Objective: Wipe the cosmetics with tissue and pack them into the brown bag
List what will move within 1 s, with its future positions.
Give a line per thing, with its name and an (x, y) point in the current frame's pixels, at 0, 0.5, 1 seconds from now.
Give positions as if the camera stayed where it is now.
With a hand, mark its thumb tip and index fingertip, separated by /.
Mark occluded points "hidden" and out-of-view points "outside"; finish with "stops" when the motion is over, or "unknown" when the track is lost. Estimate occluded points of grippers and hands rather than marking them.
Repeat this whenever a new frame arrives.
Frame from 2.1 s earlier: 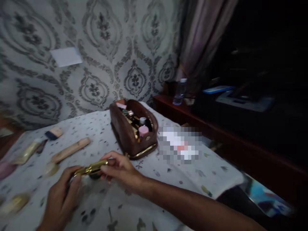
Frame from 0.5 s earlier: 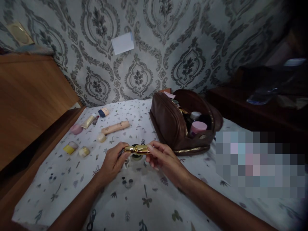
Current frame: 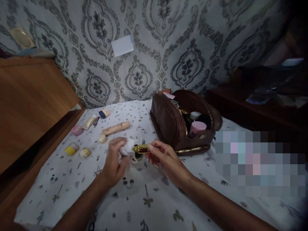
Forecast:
gold cosmetic tube: (139, 149) (139, 157) (141, 153)
white tissue: (127, 148) (130, 157) (128, 155)
left hand: (129, 154)/(130, 142) (128, 146)/(132, 149) (126, 145)/(130, 145)
right hand: (147, 144)/(150, 152) (139, 160)/(138, 155) (140, 155)/(143, 154)

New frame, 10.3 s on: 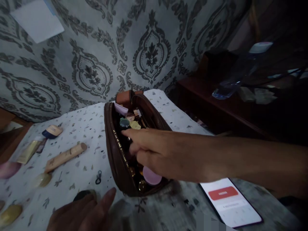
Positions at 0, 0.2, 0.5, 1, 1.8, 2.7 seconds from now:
white tissue: hidden hidden hidden outside (93, 194) (74, 191)
right hand: (137, 154)/(130, 160) (139, 148)/(122, 140) (119, 179)/(105, 150) outside/(71, 216) (83, 224)/(80, 202) (83, 208)/(74, 193)

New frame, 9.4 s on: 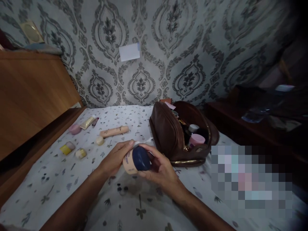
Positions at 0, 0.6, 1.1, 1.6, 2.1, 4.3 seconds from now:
white tissue: (136, 144) (132, 147) (127, 166) (127, 169) hidden hidden
peach bottle with navy cap: (136, 160) (139, 156) (139, 154) (143, 154) (147, 155) (193, 93)
left hand: (136, 140)/(136, 152) (136, 144)/(140, 148) (136, 143)/(143, 153) (139, 144)/(135, 165) (136, 144)/(134, 157) (174, 107)/(179, 117)
right hand: (138, 173)/(139, 146) (140, 160)/(141, 147) (139, 164)/(144, 146) (140, 163)/(152, 138) (139, 162)/(149, 147) (191, 99)/(197, 87)

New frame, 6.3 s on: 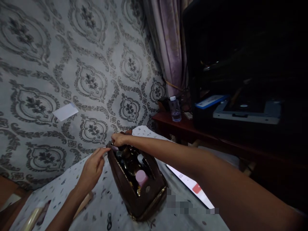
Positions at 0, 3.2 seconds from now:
right hand: (110, 146)/(111, 143) outside

